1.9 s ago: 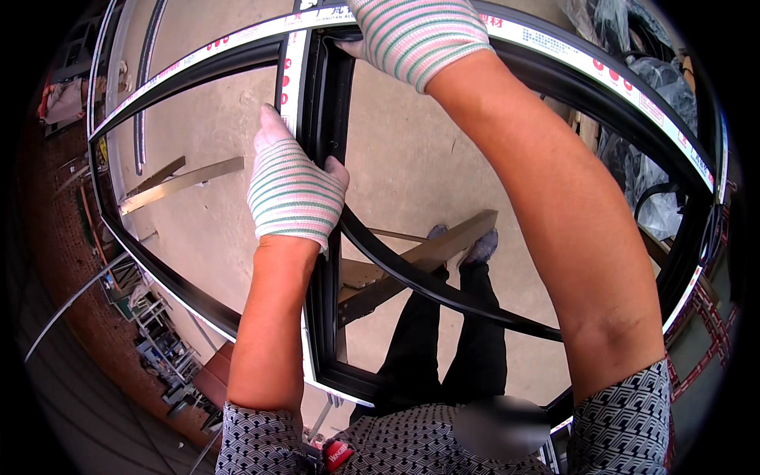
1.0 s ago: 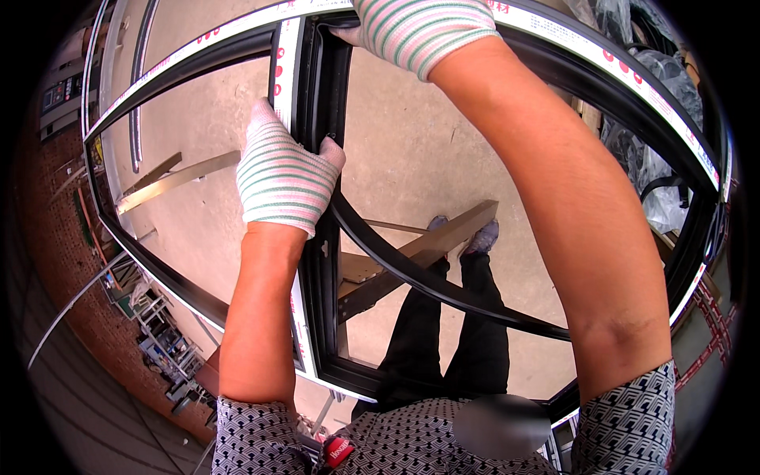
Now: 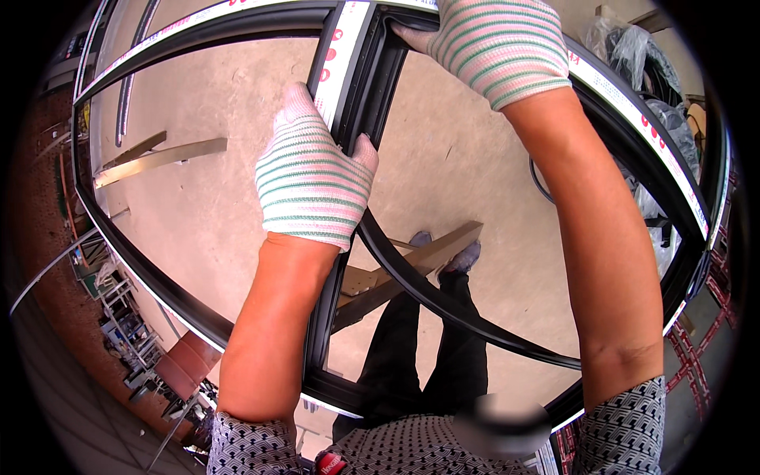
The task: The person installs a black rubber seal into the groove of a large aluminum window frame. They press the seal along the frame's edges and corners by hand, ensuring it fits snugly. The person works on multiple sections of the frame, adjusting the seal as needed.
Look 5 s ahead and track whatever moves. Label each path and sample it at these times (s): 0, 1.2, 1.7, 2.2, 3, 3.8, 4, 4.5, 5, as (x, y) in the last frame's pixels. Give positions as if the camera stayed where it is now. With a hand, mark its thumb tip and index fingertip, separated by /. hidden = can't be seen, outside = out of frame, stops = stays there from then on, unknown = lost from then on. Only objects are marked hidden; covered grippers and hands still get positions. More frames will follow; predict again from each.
left hand: (355, 137)/(301, 87) (349, 140)/(294, 94) (361, 130)/(316, 91) (362, 126)/(315, 90) (365, 136)/(316, 93) (363, 139)/(309, 94) (359, 135)/(309, 98) (359, 132)/(309, 91) (359, 127)/(311, 88)
right hand: (411, 22)/(437, 3) (372, 98)/(314, 60) (332, 86)/(329, 73) (337, 82)/(332, 74) (352, 111)/(370, 126) (348, 118)/(363, 126) (366, 122)/(373, 107) (354, 81)/(323, 58) (339, 80)/(332, 71)

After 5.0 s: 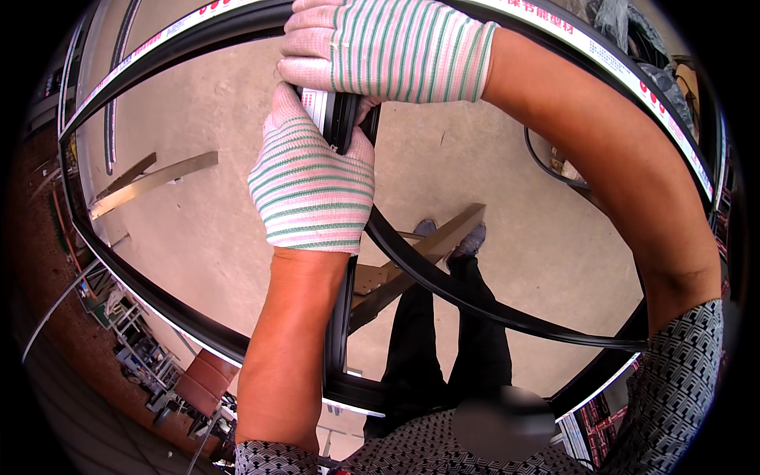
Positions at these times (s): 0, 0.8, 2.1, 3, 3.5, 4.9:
black rubber seal strip: (468, 297) (469, 300) (476, 305) (485, 309) (488, 312) (499, 312)
left hand: (353, 121)/(298, 87) (340, 134)/(283, 93) (344, 121)/(276, 92) (360, 39)/(291, 45) (356, 34)/(284, 49) (375, 8)/(313, 35)
right hand: (327, 74)/(318, 66) (316, 61)/(319, 60) (499, 30)/outside (515, 42)/(530, 13) (514, 36)/(527, 13) (356, 179)/(385, 159)

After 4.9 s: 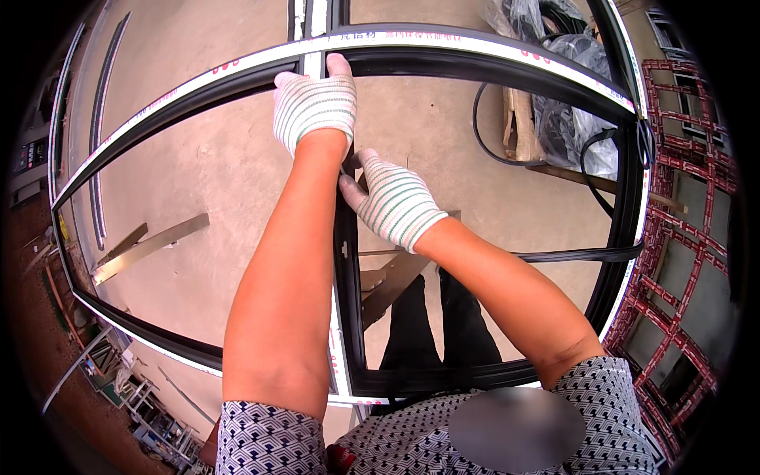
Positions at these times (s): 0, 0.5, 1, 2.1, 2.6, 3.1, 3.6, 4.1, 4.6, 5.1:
black rubber seal strip: (481, 258) (474, 245) (463, 250) (432, 205) (442, 226) (458, 241) (444, 294) (447, 321) (443, 312) (446, 309)
left hand: (339, 60)/(297, 86) (315, 103)/(299, 110) (336, 121)/(295, 120) (334, 136)/(292, 122) (343, 138)/(300, 129) (344, 133)/(302, 130) (338, 135)/(296, 131) (334, 132)/(291, 126) (335, 132)/(292, 126) (342, 214)/(293, 189)
right hand: (346, 181)/(364, 168) (353, 176)/(364, 170) (344, 190)/(352, 149) (341, 189)/(349, 146) (336, 185)/(344, 153) (339, 172)/(346, 137) (418, 287)/(405, 251) (362, 306)/(350, 267) (354, 300)/(342, 262) (356, 296)/(345, 263)

